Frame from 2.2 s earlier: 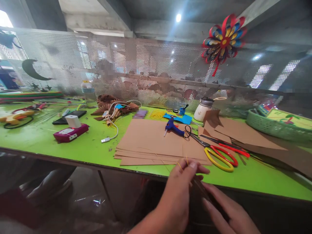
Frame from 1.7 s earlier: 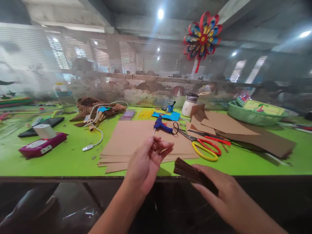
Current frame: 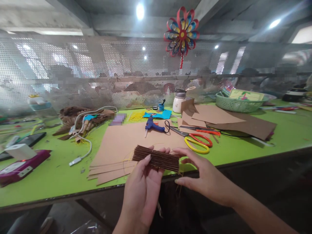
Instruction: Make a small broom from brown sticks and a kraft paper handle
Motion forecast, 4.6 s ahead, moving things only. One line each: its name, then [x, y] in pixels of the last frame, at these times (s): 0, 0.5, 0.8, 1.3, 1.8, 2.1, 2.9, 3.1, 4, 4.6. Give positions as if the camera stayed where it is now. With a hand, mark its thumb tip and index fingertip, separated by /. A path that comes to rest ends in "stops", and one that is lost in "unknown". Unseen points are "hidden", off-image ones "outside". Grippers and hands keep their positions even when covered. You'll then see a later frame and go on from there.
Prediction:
pleated brown paper bundle: [156, 159] [157, 160] [159, 166] [155, 159] [155, 159] [157, 159] [162, 163] [165, 164] [149, 172] [152, 169]
thin yellow string: [181, 175] [182, 178] [186, 179] [183, 174] [180, 169] [178, 181] [136, 172] [180, 163] [167, 160] [167, 159]
left hand: [152, 156]/[153, 146] [152, 160]/[153, 148] [154, 167]/[151, 152] [151, 163]/[146, 146] [149, 160]/[147, 145] [149, 161]/[148, 145] unknown
right hand: [179, 181]/[173, 153] [176, 171]/[171, 160] [181, 168]/[173, 162] [182, 186]/[174, 152] [169, 176]/[169, 143] [163, 171]/[164, 152] [173, 161]/[173, 149] [169, 167]/[168, 152] [175, 168]/[168, 162] [175, 163]/[167, 163]

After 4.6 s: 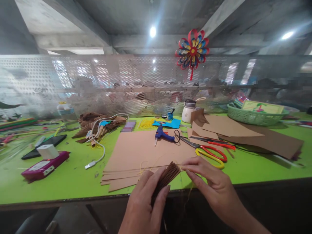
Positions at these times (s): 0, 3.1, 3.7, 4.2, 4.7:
pleated brown paper bundle: [166, 178] [146, 173] [145, 175] [150, 183] [156, 191]
scissors with red and yellow handles: [199, 148] [197, 148] hidden hidden [205, 183]
thin yellow string: [181, 170] [158, 166] [159, 168] [167, 181] [176, 196]
left hand: [166, 188]/[169, 169] [145, 179]/[151, 167] [145, 185]/[148, 167] unknown
right hand: [190, 175]/[182, 173] [218, 148]/[209, 145] unknown

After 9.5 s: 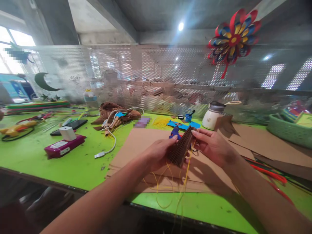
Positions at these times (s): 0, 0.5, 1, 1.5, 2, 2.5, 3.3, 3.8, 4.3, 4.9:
pleated brown paper bundle: [181, 147] [181, 151] [179, 152] [189, 134] [188, 139] [188, 141] [208, 129] [215, 123] stops
thin yellow string: [186, 174] [185, 178] [184, 179] [204, 178] [155, 137] [143, 138] [147, 157] [162, 180] [171, 179] [179, 183]
left hand: [177, 138]/[188, 147] [180, 146]/[187, 154] [178, 148]/[184, 157] [169, 136]/[175, 143] [139, 131]/[135, 140] unknown
right hand: [192, 133]/[189, 133] [192, 137]/[189, 138] [192, 148]/[184, 131] [194, 137]/[191, 137] [196, 141]/[193, 143] [196, 143]/[196, 147] [216, 133]/[214, 134] [224, 128]/[222, 127] stops

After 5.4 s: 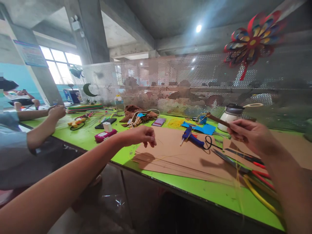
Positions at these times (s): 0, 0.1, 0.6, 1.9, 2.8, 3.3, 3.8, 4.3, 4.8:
pleated brown paper bundle: [222, 123] [222, 123] [220, 124] [212, 129] [173, 117] [181, 130] [188, 140] [187, 144] [180, 148]
thin yellow string: [178, 158] [176, 158] [159, 158] [162, 158] [235, 172] [193, 119] [221, 138] [184, 148] [153, 155]
left hand: [157, 142]/[155, 144] [154, 141]/[151, 143] [132, 144]/[132, 147] [116, 124]/[120, 121] [163, 118]/[161, 120] unknown
right hand: [230, 126]/[230, 127] [230, 126]/[229, 127] [228, 127]/[228, 130] [221, 132]/[219, 133] [203, 132]/[197, 132] [214, 122]/[212, 127] [239, 144]/[233, 139] [199, 150]/[194, 150] [194, 154]/[195, 160]

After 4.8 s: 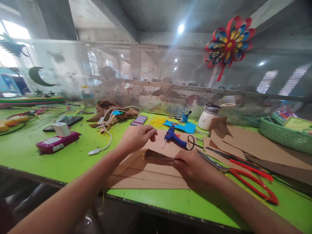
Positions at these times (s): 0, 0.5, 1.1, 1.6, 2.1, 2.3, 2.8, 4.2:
pleated brown paper bundle: [162, 157] [166, 155] [158, 156] [158, 156] [158, 156] [158, 156] [159, 155] [160, 151]
thin yellow string: [128, 168] [133, 168] [133, 167] [133, 164] [198, 168] [201, 170] [189, 166] [189, 162]
left hand: [157, 132]/[158, 138] [173, 141]/[168, 147] [165, 132]/[160, 135] [164, 126]/[157, 139] [209, 233]/[238, 232] [220, 228]/[216, 228] [164, 150]/[162, 147] [165, 151]/[162, 156]
right hand: [178, 161]/[178, 168] [172, 160]/[169, 156] [184, 146]/[187, 153] [185, 172]/[196, 180] outside outside [215, 196]/[207, 193] [221, 124]/[225, 133]

